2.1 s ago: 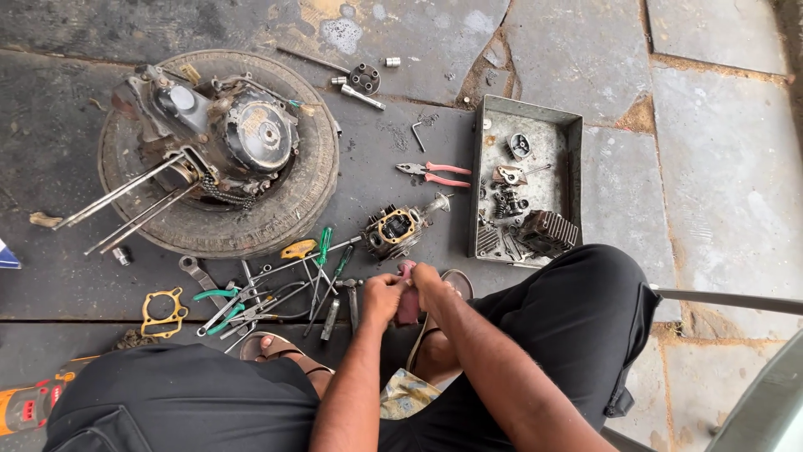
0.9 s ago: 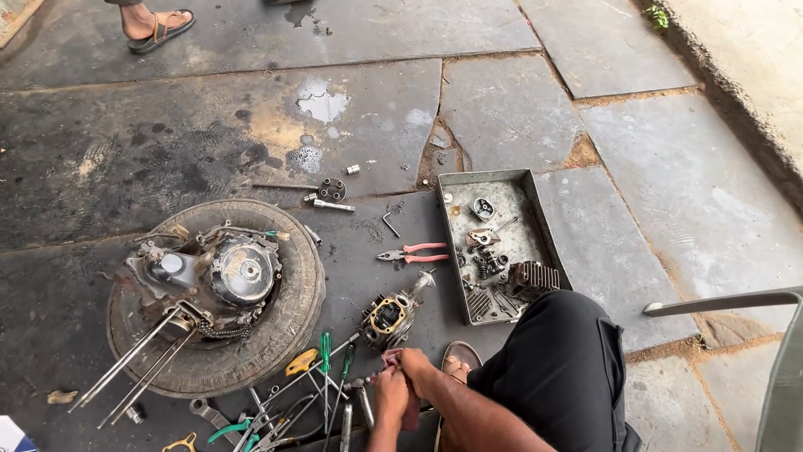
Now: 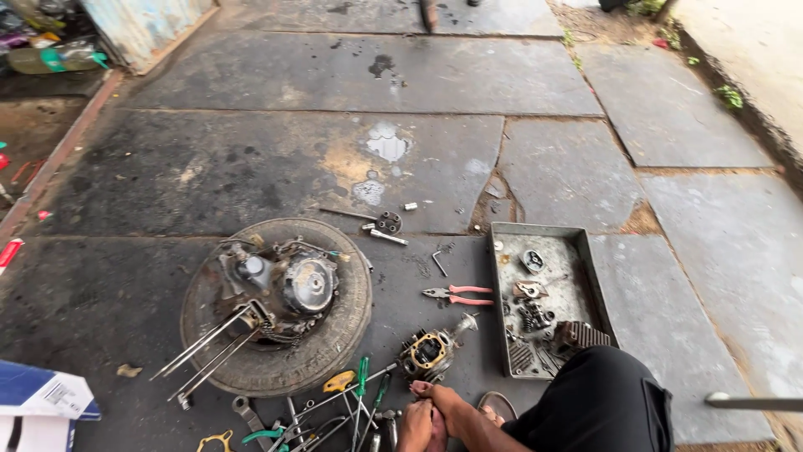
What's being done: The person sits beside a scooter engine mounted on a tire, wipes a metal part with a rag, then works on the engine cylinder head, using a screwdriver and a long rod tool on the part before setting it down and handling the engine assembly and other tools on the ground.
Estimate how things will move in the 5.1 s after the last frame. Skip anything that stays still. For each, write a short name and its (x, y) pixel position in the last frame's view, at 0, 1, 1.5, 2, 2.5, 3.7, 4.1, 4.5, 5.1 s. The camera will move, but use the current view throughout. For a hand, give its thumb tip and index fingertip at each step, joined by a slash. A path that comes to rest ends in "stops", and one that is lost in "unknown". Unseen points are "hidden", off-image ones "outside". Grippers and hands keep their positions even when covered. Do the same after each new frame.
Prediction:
red rag: (437, 427) (429, 433) (411, 423) (412, 389) (412, 389) (442, 442) outside outside outside
cylinder head with yellow gasket: (428, 353) (428, 353) (428, 353) (438, 329) (407, 314) (412, 308) stops
left hand: (427, 397)/(431, 401) (414, 391)/(413, 392) (432, 402)/(418, 394) (453, 357)/(421, 320) (427, 328)/(387, 327) (431, 436)/(430, 439) outside outside outside
right hand: (417, 388)/(410, 388) (419, 397)/(412, 418) (449, 432)/(442, 396) (467, 393)/(464, 360) (467, 398)/(466, 370) (445, 362)/(443, 326) (453, 407)/(448, 365) outside/(412, 420) (382, 356)/(383, 323)

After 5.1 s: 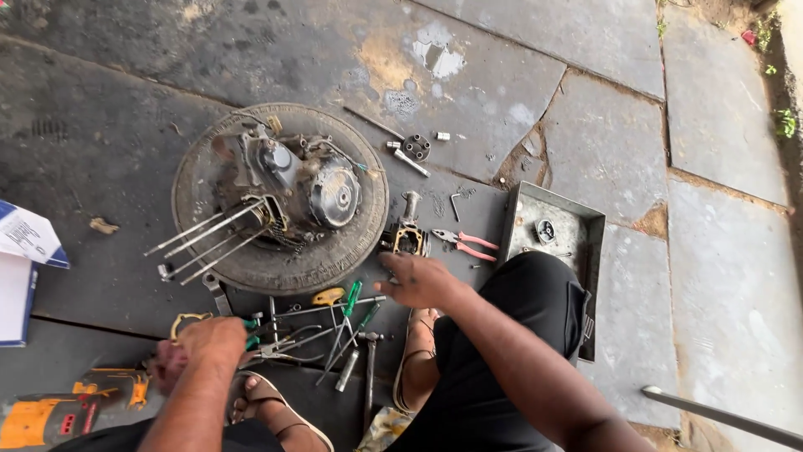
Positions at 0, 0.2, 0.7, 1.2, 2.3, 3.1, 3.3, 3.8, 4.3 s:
red rag: (167, 364) (116, 379) (201, 350) stops
T-handle socket wrench: (295, 342) (295, 342) (295, 342) (282, 328) (349, 300) (364, 285) (341, 302) (340, 303) (349, 305)
left hand: (233, 348)/(222, 339) (196, 358)/(171, 347) (318, 354)/(319, 349) (311, 334)/(310, 339) (332, 303)/(343, 293) (361, 289)/(354, 286) (329, 270)/(317, 266) (299, 239)/(289, 246) (284, 246)/(284, 245)
right hand: (377, 286)/(384, 252) (385, 298)/(391, 264) (398, 277)/(403, 241) (396, 307)/(398, 266) (369, 314)/(371, 287) (380, 288)/(387, 286) (375, 299)/(389, 300) (372, 304)/(386, 310) (381, 307)/(402, 288)

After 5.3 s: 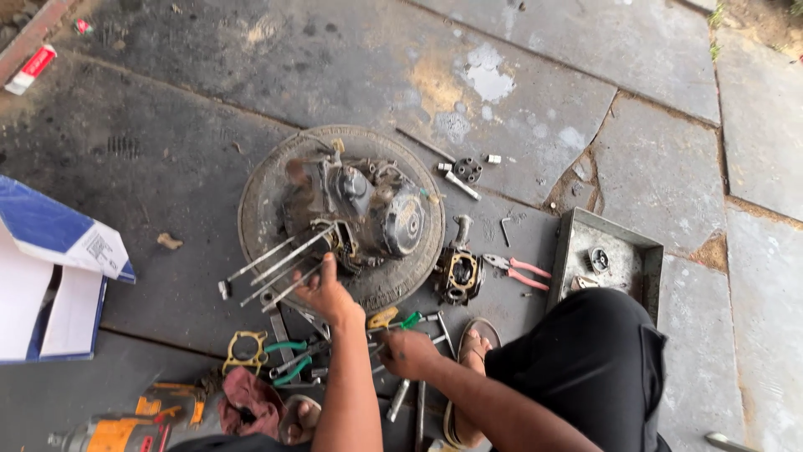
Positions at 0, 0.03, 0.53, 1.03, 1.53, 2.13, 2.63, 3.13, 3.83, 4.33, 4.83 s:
scooter engine with long studs: (358, 211) (359, 212) (360, 204) (354, 202) (356, 201) (353, 192) (347, 202) (345, 201) (338, 203) stops
timing chain: (348, 260) (348, 260) (348, 260) (357, 251) (331, 255) (323, 234) (314, 231) (297, 226) (333, 219) (340, 224) (338, 201)
dark green screwdriver: (385, 372) (385, 372) (385, 372) (385, 372) (385, 372) (385, 372) (385, 372) (385, 372) (385, 372) (385, 372) (384, 338)
left hand: (328, 261)/(302, 269) (327, 259)/(303, 265) (339, 244)/(319, 240) (348, 244)/(326, 242) (350, 242)/(326, 243) (344, 241)/(336, 235) (349, 243)/(342, 234) (356, 243)/(351, 233) (334, 299)/(326, 294) (362, 350)/(358, 364) (368, 332)/(372, 340)
right hand: (380, 359)/(385, 345) (383, 362)/(387, 348) (362, 294)/(364, 280) (358, 295)/(364, 289) (338, 298)/(338, 296) (337, 247)/(331, 235) (293, 298)/(279, 262) (287, 298)/(269, 260) (347, 196)/(324, 191) (353, 201)/(339, 190) (354, 190)/(345, 175)

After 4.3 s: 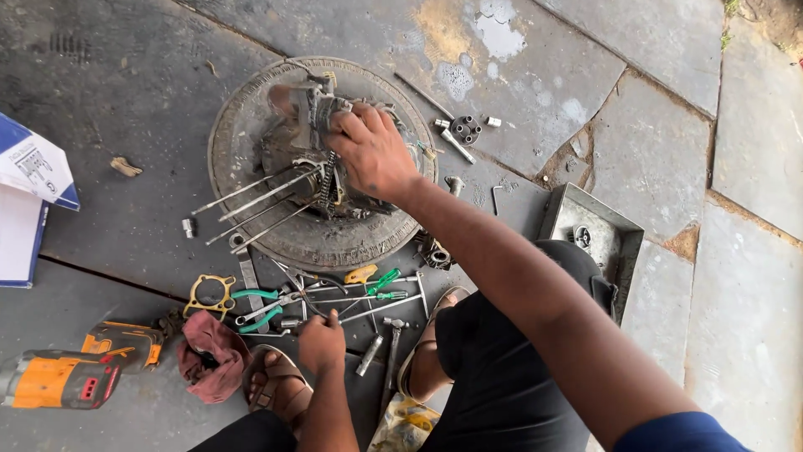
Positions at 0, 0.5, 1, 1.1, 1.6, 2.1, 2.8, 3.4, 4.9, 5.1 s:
timing chain: (327, 178) (329, 161) (332, 143) (334, 141) (330, 141) (332, 137) (336, 140) (336, 143) (340, 146) (341, 149)
dark green screwdriver: (351, 352) (359, 298) (381, 286) (389, 268) (375, 211) (369, 184) (367, 172) (356, 182) (337, 170) (349, 173)
left hand: (335, 313)/(329, 325) (342, 294)/(345, 302) (372, 294)/(358, 279) (364, 275)/(356, 254) (350, 232)/(358, 219) (356, 220)/(367, 214) (359, 220)/(384, 220) (353, 223)/(372, 229) (350, 222)/(369, 229) (360, 229)/(377, 229)
right hand: (344, 155)/(329, 140) (346, 142)/(338, 124) (360, 116)/(357, 108) (361, 115)/(360, 105) (359, 116)/(357, 113) (361, 115)/(358, 114) (365, 115)/(363, 118) (366, 121)/(363, 119) (372, 128)/(369, 119) (369, 129)/(367, 126)

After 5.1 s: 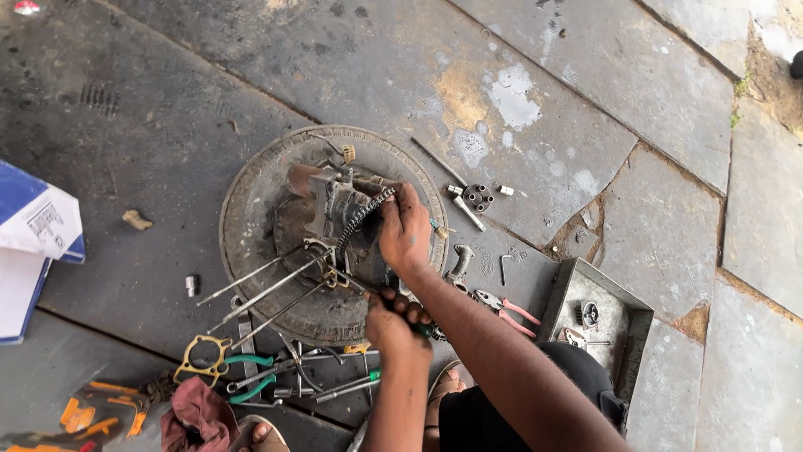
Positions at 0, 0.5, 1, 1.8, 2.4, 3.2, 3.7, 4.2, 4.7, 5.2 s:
red rag: (201, 416) (201, 416) (201, 416) (201, 416) (201, 416) (201, 416) (201, 416) (223, 386) (413, 332) (420, 352)
timing chain: (360, 215) (356, 208) (361, 211) (362, 216) (345, 232) (321, 291) stops
dark green screwdriver: (386, 301) (387, 302) (375, 287) (377, 306) (378, 308) (344, 434) (309, 402) (346, 388) stops
left hand: (372, 293)/(389, 296) (380, 300)/(420, 308) (358, 279)/(387, 287) (354, 289)/(383, 300) (382, 282)/(396, 290) (354, 401)/(352, 416) (322, 378)/(320, 394) (242, 380)/(233, 387) (428, 384)/(430, 376) (308, 363)/(308, 370)
right hand: (390, 196)/(388, 192) (388, 188)/(388, 186) (392, 191)/(391, 188) (392, 204)/(395, 193) (358, 221)/(355, 206) (276, 413)/(266, 401) (374, 378)/(377, 351) (356, 357)/(357, 347) (419, 339)/(407, 346) (434, 341)/(423, 364)

